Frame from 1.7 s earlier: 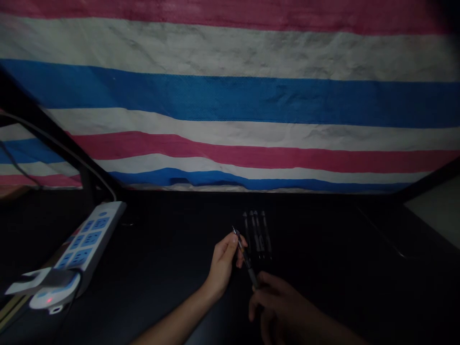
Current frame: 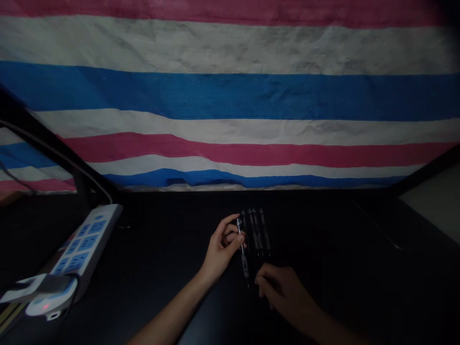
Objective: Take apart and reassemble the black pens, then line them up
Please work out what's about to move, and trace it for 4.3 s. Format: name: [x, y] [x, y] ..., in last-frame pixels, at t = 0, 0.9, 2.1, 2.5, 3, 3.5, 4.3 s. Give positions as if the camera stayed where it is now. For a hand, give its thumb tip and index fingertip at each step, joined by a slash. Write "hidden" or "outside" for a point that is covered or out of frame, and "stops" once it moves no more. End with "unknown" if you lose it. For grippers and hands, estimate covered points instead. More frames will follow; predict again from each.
black pen: [243, 251] [240, 247] [244, 231] stops
left hand: [244, 235]/[239, 216] [242, 231]/[237, 213] [241, 233]/[241, 213] [255, 264]/[257, 240] [254, 257]/[255, 240] [255, 257]/[255, 238] [240, 227]/[244, 226]
right hand: [257, 277]/[260, 293] [257, 277]/[259, 291] [259, 275]/[258, 284] [260, 264]/[251, 259] [261, 255]/[255, 256] [268, 254]/[259, 254] [277, 267]/[275, 268]

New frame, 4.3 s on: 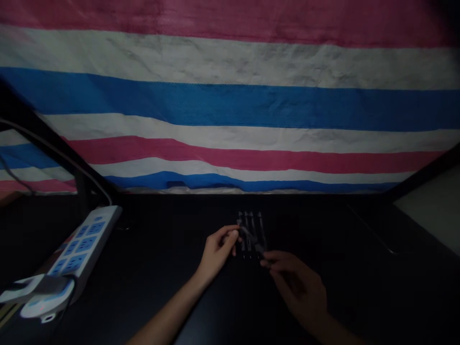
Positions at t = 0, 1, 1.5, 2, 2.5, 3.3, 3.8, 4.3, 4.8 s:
black pen: [252, 239] [245, 258] [242, 263] [242, 264] [242, 262] [241, 260] [241, 260] [241, 260] [235, 260]
left hand: [238, 231]/[242, 230] [240, 236]/[245, 242] [238, 235]/[242, 246] [239, 241]/[243, 253] [235, 236]/[240, 246] [238, 235]/[242, 246] [238, 234]/[241, 245] [238, 234]/[241, 245] [222, 223]/[227, 232]
right hand: [274, 271]/[271, 271] [254, 271]/[249, 289] [255, 271]/[239, 288] [246, 293]/[246, 309] [253, 269]/[243, 285] [248, 285]/[245, 288] [249, 288]/[247, 288] [248, 292]/[244, 297] [249, 311]/[252, 302]

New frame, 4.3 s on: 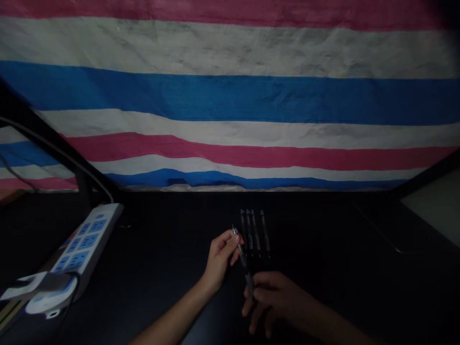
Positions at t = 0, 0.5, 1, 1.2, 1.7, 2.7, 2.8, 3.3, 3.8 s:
left hand: [240, 233]/[243, 244] [223, 222]/[229, 231] [233, 231]/[238, 241] [238, 238]/[244, 249] [234, 235]/[240, 246] stops
right hand: [250, 292]/[246, 296] [251, 311]/[255, 301] [251, 304]/[255, 295] [250, 299]/[257, 291] [250, 289]/[253, 283] [253, 274]/[250, 290] [251, 280]/[249, 284] [248, 288]/[254, 287] [255, 273]/[248, 291]

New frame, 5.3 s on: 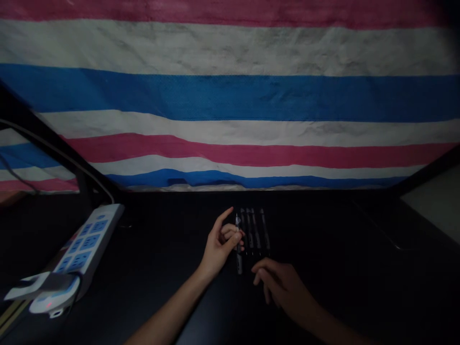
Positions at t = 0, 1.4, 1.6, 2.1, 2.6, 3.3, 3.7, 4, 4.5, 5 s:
black pen: [239, 243] [239, 244] [238, 244] [236, 229] [241, 231] stops
black pen: [256, 232] [256, 232] [256, 232] [256, 232] [256, 232] [255, 232] [265, 247] [266, 243] [239, 266] [241, 262]
left hand: [242, 234]/[232, 209] [240, 230]/[233, 216] [238, 227]/[231, 215] [235, 224]/[229, 206] [237, 232]/[244, 223] [233, 230]/[240, 225] [230, 225]/[231, 223] [228, 226]/[238, 236] [231, 227]/[236, 245] [231, 237]/[234, 254]
right hand: [258, 268]/[252, 275] [257, 271]/[252, 279] [257, 272]/[252, 279] [257, 273]/[252, 279] [269, 257]/[256, 249] [262, 253]/[255, 255] [279, 260]/[272, 260] [291, 261]/[297, 262] [252, 281]/[243, 288] [250, 285]/[257, 295]

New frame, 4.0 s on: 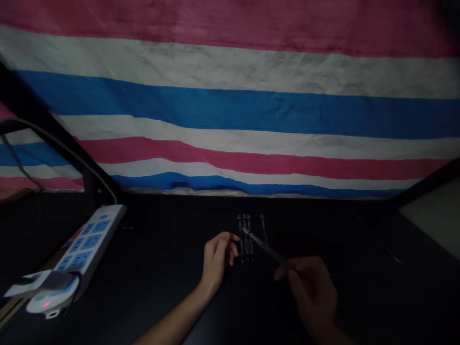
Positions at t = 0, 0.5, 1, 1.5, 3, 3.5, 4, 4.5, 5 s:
black pen: [267, 249] [240, 272] [242, 267] [242, 273] [239, 270] [232, 264] [236, 266] [242, 273] [240, 268]
left hand: [229, 231]/[239, 242] [233, 232]/[237, 251] [232, 242]/[235, 259] [233, 241]/[229, 260] [232, 237]/[228, 256] [217, 227]/[214, 246] [227, 234]/[222, 253] [234, 243]/[232, 264] [230, 240]/[226, 260]
right hand: [291, 269]/[297, 270] [252, 288]/[242, 295] [250, 291]/[256, 303] [253, 284]/[251, 293] [254, 305]/[250, 304] [259, 323]/[257, 307] [256, 318]/[258, 305] [255, 284]/[252, 305] [253, 288]/[250, 290]

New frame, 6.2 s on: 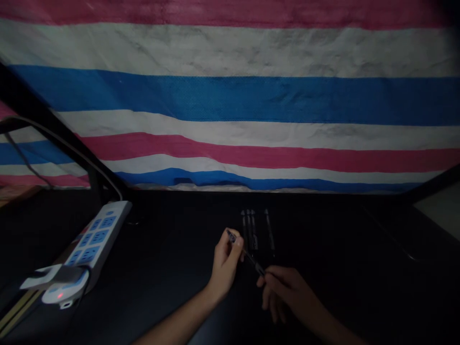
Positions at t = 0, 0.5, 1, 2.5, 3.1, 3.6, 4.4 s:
black pen: [247, 254] [240, 239] [241, 245] [244, 234] stops
black pen: [270, 232] [270, 232] [270, 232] [270, 232] [270, 232] [271, 232] [252, 262]
left hand: [242, 238]/[243, 247] [242, 232]/[232, 207] [243, 233]/[239, 215] [238, 228]/[236, 210] [249, 271]/[256, 236] [250, 249]/[252, 239] [231, 239]/[241, 259]
right hand: [262, 272]/[258, 287] [265, 264]/[259, 270] [263, 268]/[259, 275] [265, 268]/[260, 274] [290, 257]/[264, 246] [284, 253]/[267, 250] [274, 269]/[278, 270]

